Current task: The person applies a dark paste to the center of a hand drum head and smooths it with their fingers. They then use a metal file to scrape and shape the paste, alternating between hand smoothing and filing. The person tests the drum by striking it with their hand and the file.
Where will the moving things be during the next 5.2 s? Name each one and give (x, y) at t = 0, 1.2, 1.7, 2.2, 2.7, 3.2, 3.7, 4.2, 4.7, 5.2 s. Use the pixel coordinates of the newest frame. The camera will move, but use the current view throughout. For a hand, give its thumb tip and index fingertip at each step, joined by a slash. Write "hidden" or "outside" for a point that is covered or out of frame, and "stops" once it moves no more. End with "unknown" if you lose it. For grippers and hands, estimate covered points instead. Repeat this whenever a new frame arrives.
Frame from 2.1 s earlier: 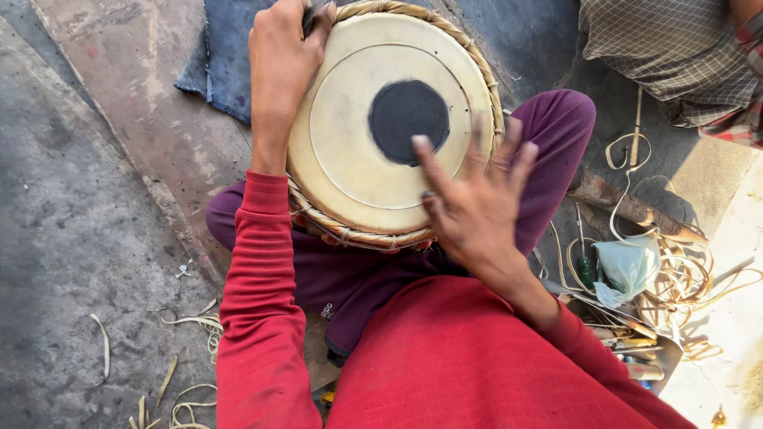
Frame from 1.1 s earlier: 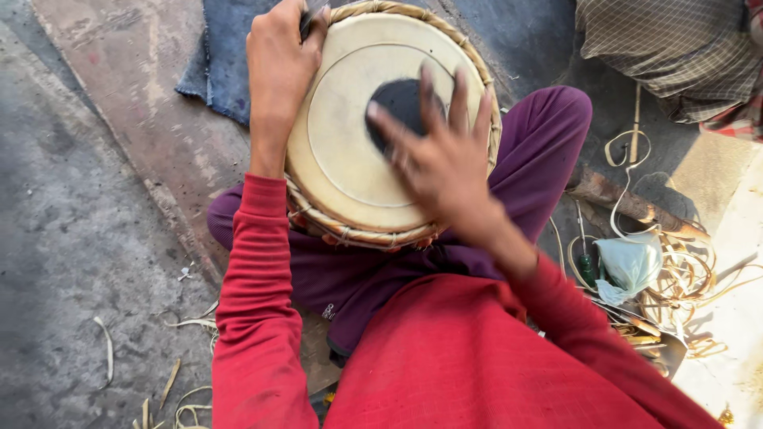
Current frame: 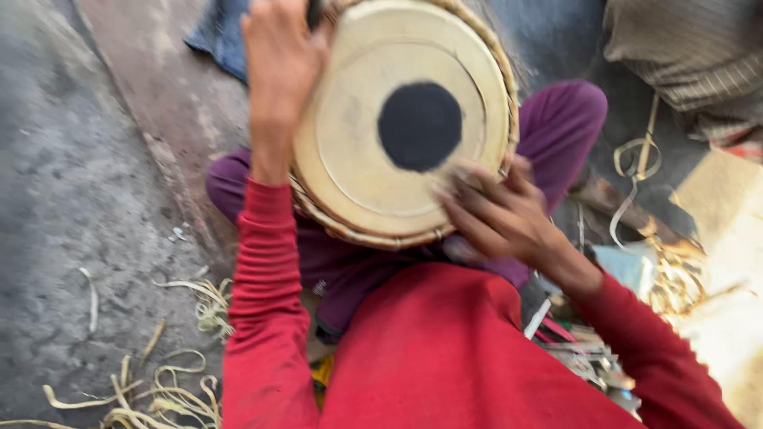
right hand: (450, 233)/(446, 183) (415, 158)/(408, 114) (426, 142)/(414, 101) (433, 122)/(428, 72) (438, 138)/(441, 91) (433, 149)/(433, 103) (420, 148)/(420, 100) (416, 156)/(408, 113) (428, 151)/(425, 107) (427, 129)/(419, 88)

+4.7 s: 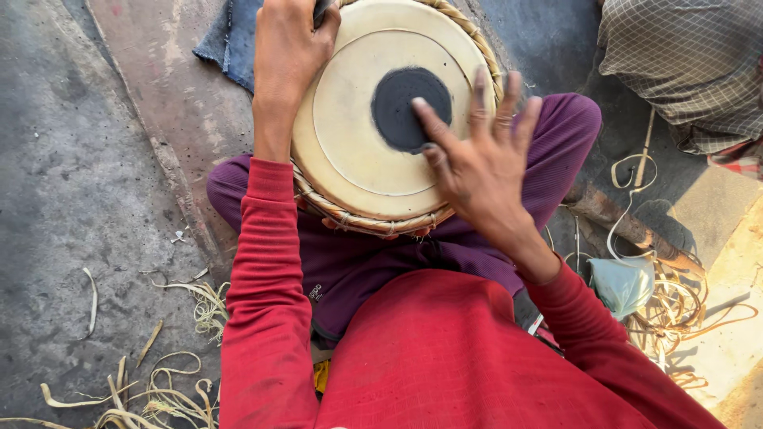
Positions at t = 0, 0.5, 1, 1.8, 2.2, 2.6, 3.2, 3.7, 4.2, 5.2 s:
flat metal file: (321, 11) (320, 9) (320, 7) (324, 5) (364, 11) (419, 21) (519, 37) (524, 165) (516, 182) (513, 246)
left hand: (334, 3)/(322, 4) (334, 5)/(319, 5) (330, 4)/(316, 5) (333, 3)/(321, 2) (337, 6)/(325, 4) outside (388, 67)/(373, 76) (422, 166)/(403, 192) (416, 181)/(389, 199) (459, 200)/(452, 210)
right hand: (424, 159)/(422, 116) (424, 138)/(417, 98) (427, 144)/(427, 99) (422, 159)/(421, 118) (425, 158)/(420, 116) (422, 122)/(415, 77) (466, 148)/(467, 102) (522, 186)/(493, 156) (493, 213)/(467, 177) (550, 249)/(548, 239)

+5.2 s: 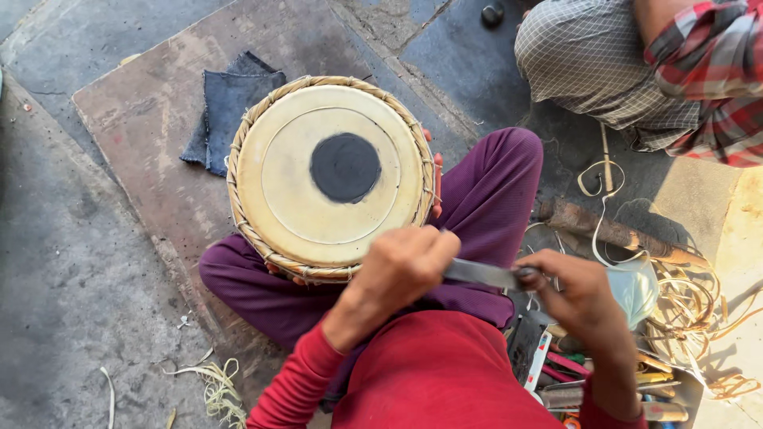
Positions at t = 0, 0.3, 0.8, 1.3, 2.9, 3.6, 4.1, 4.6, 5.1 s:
hand drum with black center: (330, 178) (330, 178) (330, 178) (264, 168) (271, 174) (317, 164) (358, 148) (374, 143) (372, 139)
flat metal file: (489, 276) (353, 172) (226, 183) hidden hidden hidden hidden (212, 193) (212, 193)
left hand: (422, 244)/(416, 255) (276, 209)/(280, 213) (231, 211)/(206, 211) (327, 146)/(290, 89) (291, 94)/(245, 34) (392, 241)/(358, 191) (317, 189)/(275, 162) (337, 177)/(292, 149) (329, 186)/(304, 175)
right hand: (532, 272)/(528, 263) (573, 242)/(570, 229) (535, 218)/(546, 201) (379, 152)/(373, 116) (388, 155)/(385, 141) (444, 140)/(451, 116) (371, 175)/(353, 146) (398, 93)/(397, 80) (387, 176)/(365, 152)

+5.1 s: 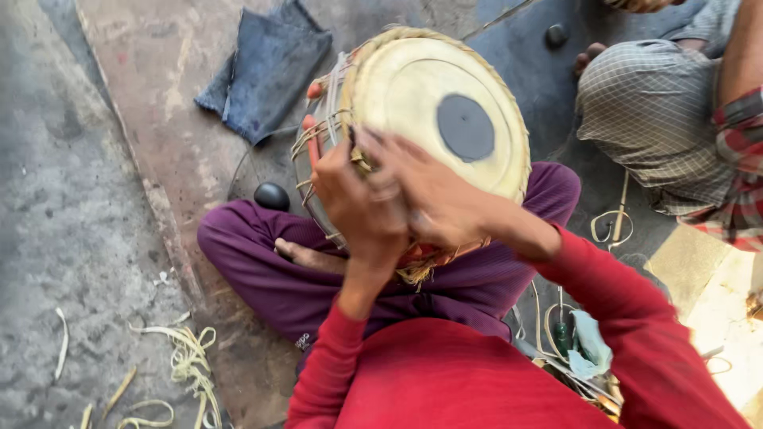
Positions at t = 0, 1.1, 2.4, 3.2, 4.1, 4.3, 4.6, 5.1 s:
hand drum with black center: (423, 137) (417, 140) (374, 165) (379, 176) stops
smooth black stone: (271, 197) (271, 197) (254, 189) (209, 168) (508, 280) (497, 277) (503, 274) (463, 199)
left hand: (370, 177)/(344, 158) (348, 196)/(330, 185) (274, 197)/(261, 175) (222, 165)/(217, 165) (378, 208)/(412, 183) (381, 197)/(412, 182) (375, 200)/(403, 188) (414, 251)/(418, 202)
right hand: (417, 174)/(402, 144) (405, 202)/(376, 154) (497, 99)/(451, 86) (492, 163)/(514, 116) (552, 252)/(524, 250) (532, 248)/(512, 245) (542, 240)/(519, 239) (481, 154)/(487, 132)

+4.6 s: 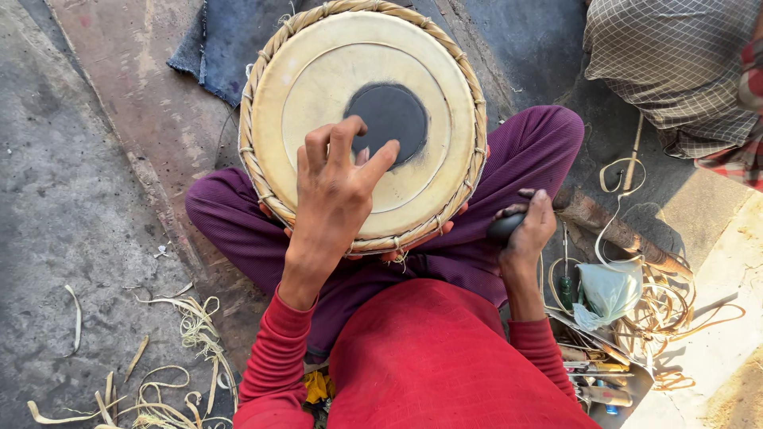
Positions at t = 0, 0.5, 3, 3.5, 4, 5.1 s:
hand drum with black center: (362, 127) (362, 127) (379, 120) (388, 116) (392, 114) (397, 118)
smooth black stone: (505, 228) (456, 149) (381, 119) (351, 143) hidden hidden
left hand: (364, 155)/(392, 140) (407, 207)/(409, 154) outside outside outside outside
right hand: (547, 190)/(523, 190) (475, 95)/(480, 69) (399, 99)/(401, 88) (358, 109)/(361, 95) (352, 6)/(360, 4) (350, 76)/(353, 70)

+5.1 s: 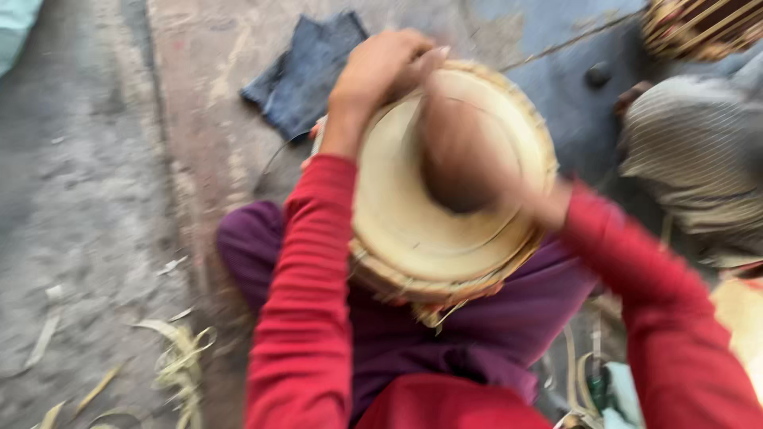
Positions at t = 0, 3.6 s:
left hand: (439, 52)/(432, 55) (425, 94)/(410, 87)
right hand: (420, 130)/(421, 127) (504, 93)/(501, 102)

